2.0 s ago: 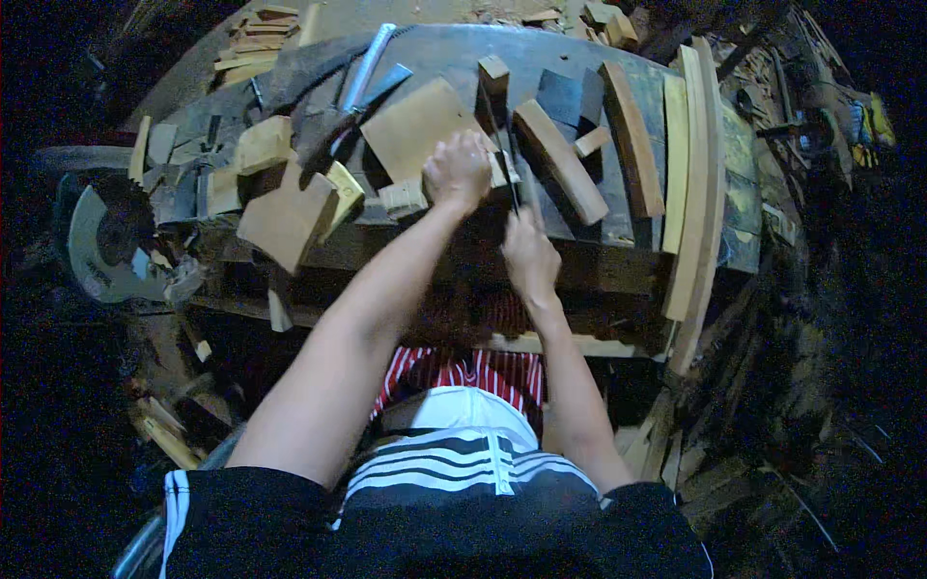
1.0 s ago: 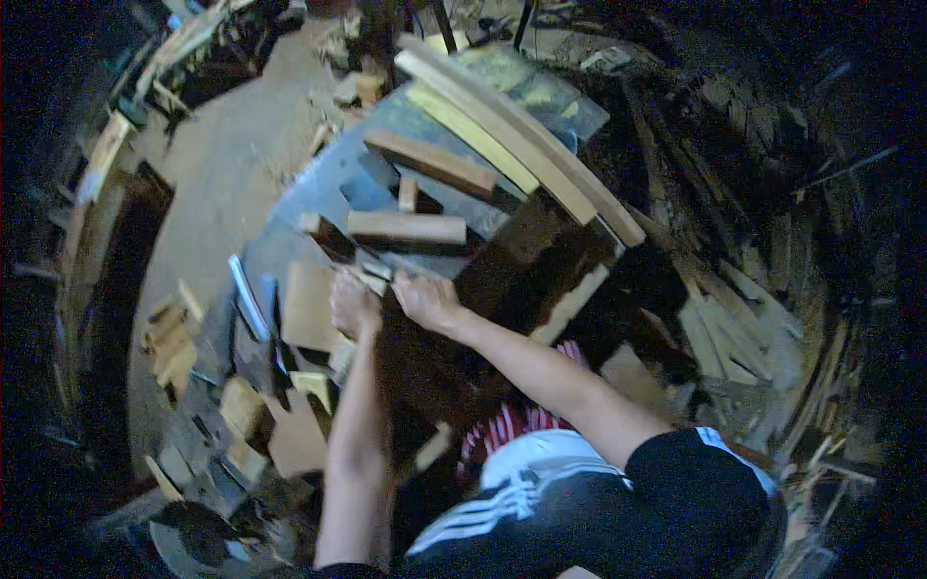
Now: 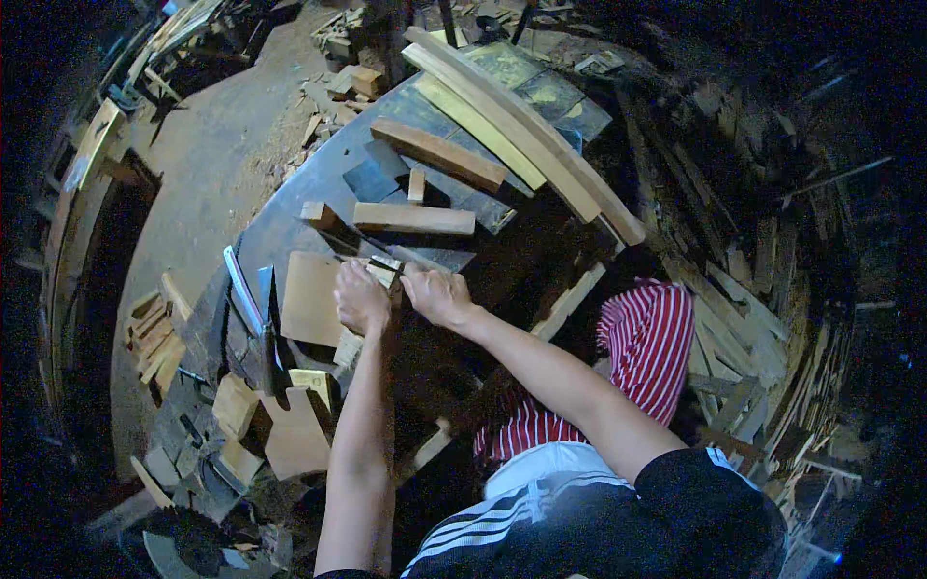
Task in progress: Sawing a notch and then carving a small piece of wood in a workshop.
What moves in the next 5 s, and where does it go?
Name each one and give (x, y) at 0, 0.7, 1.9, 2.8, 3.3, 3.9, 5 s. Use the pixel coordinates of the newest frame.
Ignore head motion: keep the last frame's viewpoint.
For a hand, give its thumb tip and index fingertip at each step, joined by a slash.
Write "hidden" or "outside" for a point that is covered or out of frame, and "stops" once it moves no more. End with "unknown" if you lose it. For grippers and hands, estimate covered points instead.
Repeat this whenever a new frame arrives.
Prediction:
long metal file with wrapped handle: (380, 263) (383, 266) (401, 279) (395, 270) (385, 252) (397, 268) (359, 243)
right hand: (404, 281)/(417, 279) (409, 281)/(420, 272) (433, 300)/(442, 296) (424, 294)/(439, 295) (426, 293)/(437, 293) (441, 298)/(451, 295) (401, 271)/(412, 269)

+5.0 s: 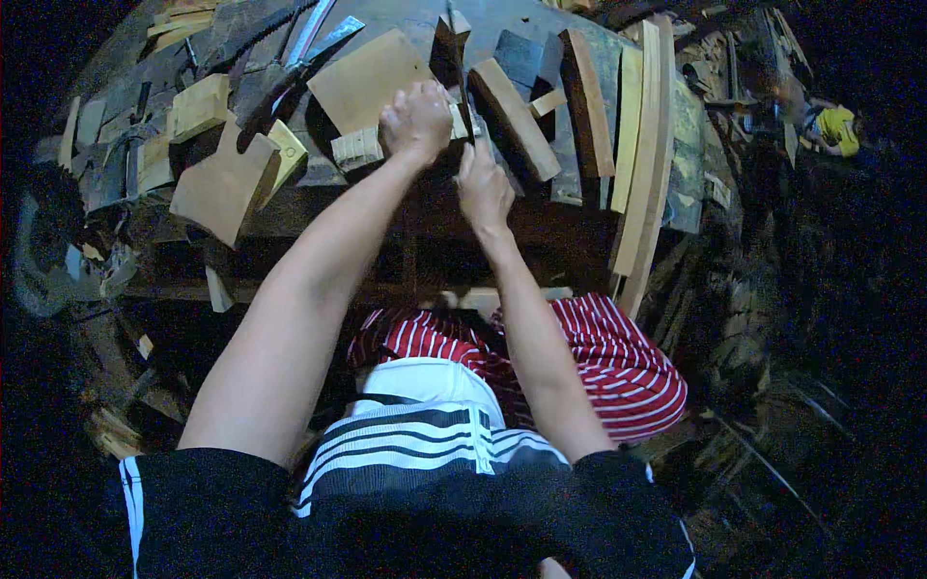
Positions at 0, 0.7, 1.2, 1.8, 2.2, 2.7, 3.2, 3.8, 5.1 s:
small pale notched wood workpiece: (401, 139) (393, 141) (406, 140) (386, 141) (383, 143) (386, 141) (389, 135) (398, 133) (408, 120)
long metal file with wrapped handle: (463, 90) (467, 154) (482, 155) (464, 131) (463, 150) (463, 148) (460, 118) (508, 89) (509, 116)
left hand: (441, 92)/(431, 97) (435, 95)/(426, 100) (447, 100)/(440, 103) (430, 95)/(423, 100) (430, 95)/(422, 101) (434, 96)/(424, 99) (433, 92)/(425, 95) (440, 97)/(429, 98) (444, 125)/(461, 84)
right hand: (467, 148)/(474, 155) (468, 214)/(476, 219) (477, 217)/(485, 220) (465, 189)/(472, 192) (465, 210)/(473, 214) (463, 211)/(471, 215) (471, 161)/(471, 179) (500, 166)/(503, 173) (499, 194)/(498, 199)

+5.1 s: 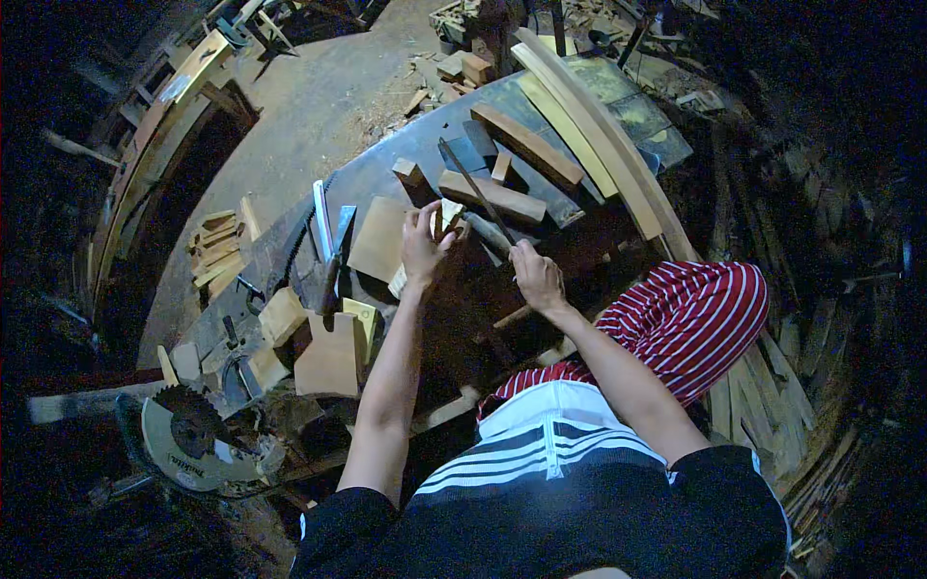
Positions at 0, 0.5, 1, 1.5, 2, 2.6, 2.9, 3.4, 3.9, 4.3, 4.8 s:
small pale notched wood workpiece: (427, 246) (425, 257) (430, 258) (425, 259) (427, 261) (426, 262) (425, 263) (428, 262) stops
long metal file with wrapped handle: (479, 198) (472, 211) (455, 194) (461, 221) (468, 225) (474, 232) (469, 230) (474, 231) (480, 235) (458, 214) (463, 215)
left hand: (452, 234)/(439, 202) (457, 248)/(435, 220) (458, 246)/(441, 218) (440, 228)/(432, 222) (446, 224)/(434, 224) (445, 225)/(435, 226) (447, 223)/(438, 225) (450, 222)/(440, 223) (438, 212)/(435, 221) stops
right hand: (514, 251)/(518, 255) (509, 260)/(514, 262) (495, 241)/(501, 243) (493, 259)/(501, 260) (501, 262)/(509, 267) (506, 267)/(512, 271) (505, 268)/(511, 274) (505, 265)/(513, 269) (509, 268)/(518, 272) (492, 250)/(499, 249) (493, 250)/(502, 251)

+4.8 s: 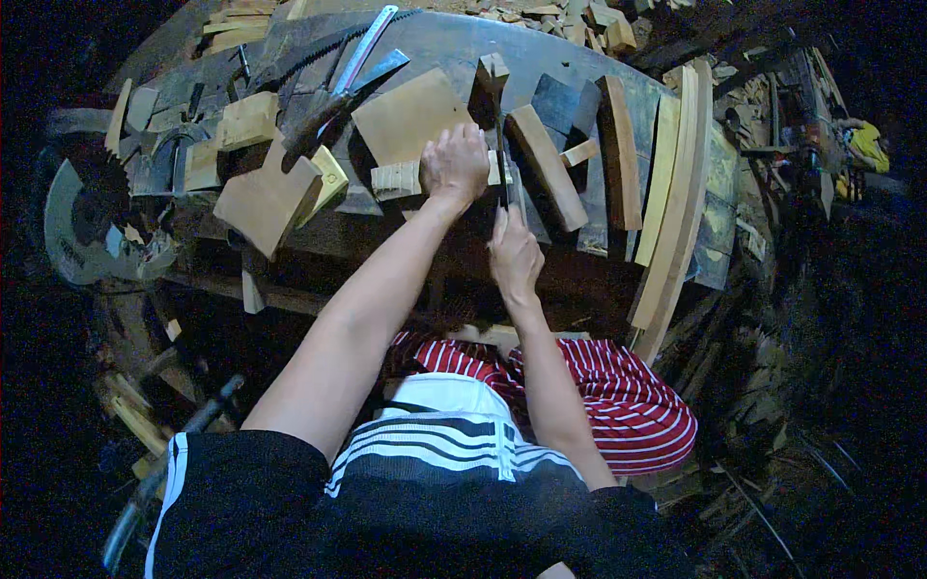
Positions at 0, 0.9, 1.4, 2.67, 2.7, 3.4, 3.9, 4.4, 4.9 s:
small pale notched wood workpiece: (433, 175) (430, 177) (426, 178) (431, 171) (431, 172) (432, 173) (456, 166) (401, 160) (470, 187)
long metal file with wrapped handle: (501, 156) (501, 178) (499, 196) (486, 136) (489, 137) (505, 150) (509, 164) (498, 130) (569, 127)
left hand: (480, 141)/(470, 141) (473, 139)/(468, 138) (470, 139)/(464, 139) (476, 133)/(468, 135) (473, 134)/(465, 136) (485, 142)/(479, 134) (485, 117)/(484, 124) (487, 140)/(468, 140) (491, 150)/(477, 163)
right hand: (502, 212)/(506, 218) (503, 236)/(510, 238) (501, 251)/(509, 248) (500, 190)/(504, 192) (500, 187)/(501, 190) (506, 219)/(498, 225) (506, 217)/(509, 214) (511, 201)/(499, 209) (558, 198)/(531, 207)

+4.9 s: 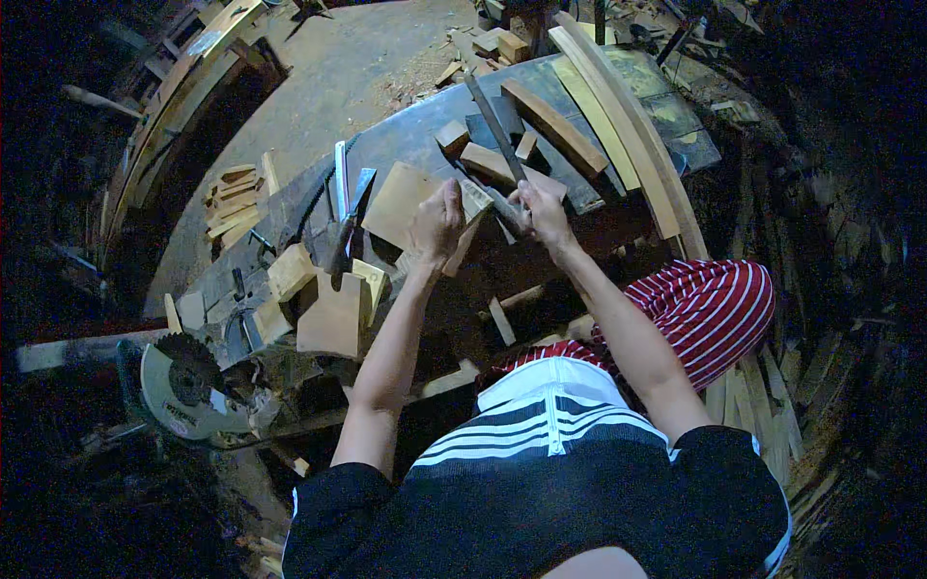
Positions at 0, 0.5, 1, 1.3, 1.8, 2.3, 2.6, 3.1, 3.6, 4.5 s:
small pale notched wood workpiece: (459, 217) (470, 215) (459, 223) (458, 222) (467, 220) (464, 227) (450, 238) (451, 228) (447, 236) (450, 222)
long metal file with wrapped handle: (497, 133) (488, 127) (543, 133) stops
long rectangular wooden block: (510, 171) (510, 171) (510, 171) (510, 171) (510, 171) (510, 171) (504, 171) (517, 177) (527, 180) (520, 173)
dark flat metal rasp: (503, 207) (503, 207) (503, 207) (503, 207) (503, 207) (503, 207) (503, 207) (503, 207) (496, 198) (528, 140)
left hand: (452, 183)/(456, 200) (493, 225)/(470, 189) (477, 234)/(453, 199) (472, 233)/(456, 196) (486, 234)/(473, 195) (480, 239)/(466, 202) (449, 208)/(454, 198) (482, 226)/(466, 196) (468, 234)/(467, 203) (473, 227)/(449, 191)
right hand: (523, 184)/(515, 204) (500, 187)/(503, 204) (554, 153)/(565, 139) (521, 202)/(522, 191) (500, 196)/(502, 207) (491, 205)/(495, 213) (530, 187)/(535, 173) (548, 205)/(549, 180) (512, 227)/(523, 210) (529, 206)/(537, 168)

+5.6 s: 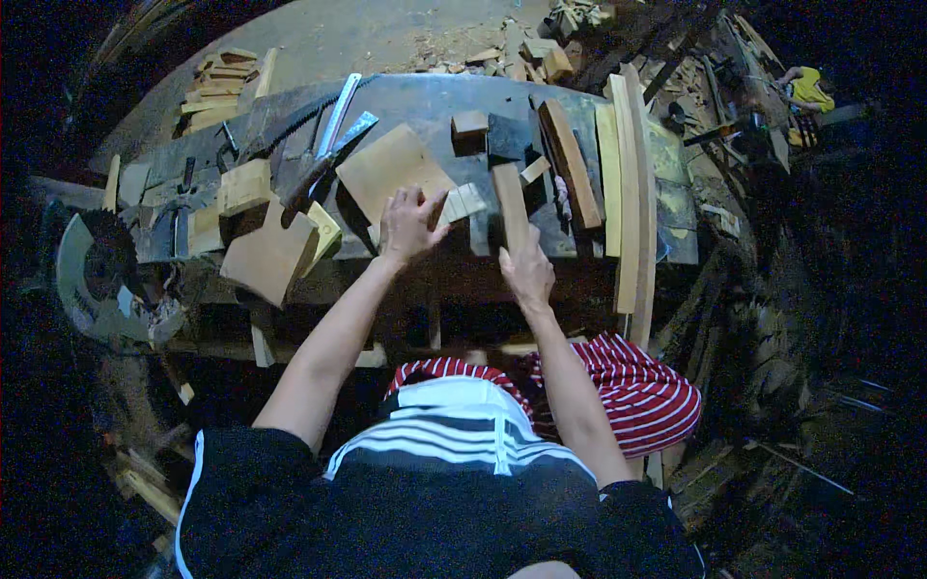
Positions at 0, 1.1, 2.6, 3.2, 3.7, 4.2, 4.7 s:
long metal file with wrapped handle: (553, 171) (553, 171) (576, 160) (488, 193) (478, 199) (479, 170) (478, 181)
long rectangular wooden block: (513, 214) (485, 216) (540, 204) stops
left hand: (444, 230)/(444, 197) (435, 231)/(437, 190) (464, 221)/(452, 190) (464, 194)/(452, 183) (459, 180)/(448, 181) stops
right hand: (504, 250)/(528, 227) (479, 250)/(500, 218) (584, 179)/(586, 186) (498, 246)/(504, 246) (489, 252)/(496, 259) (486, 225)/(493, 231) (488, 231)/(496, 236)

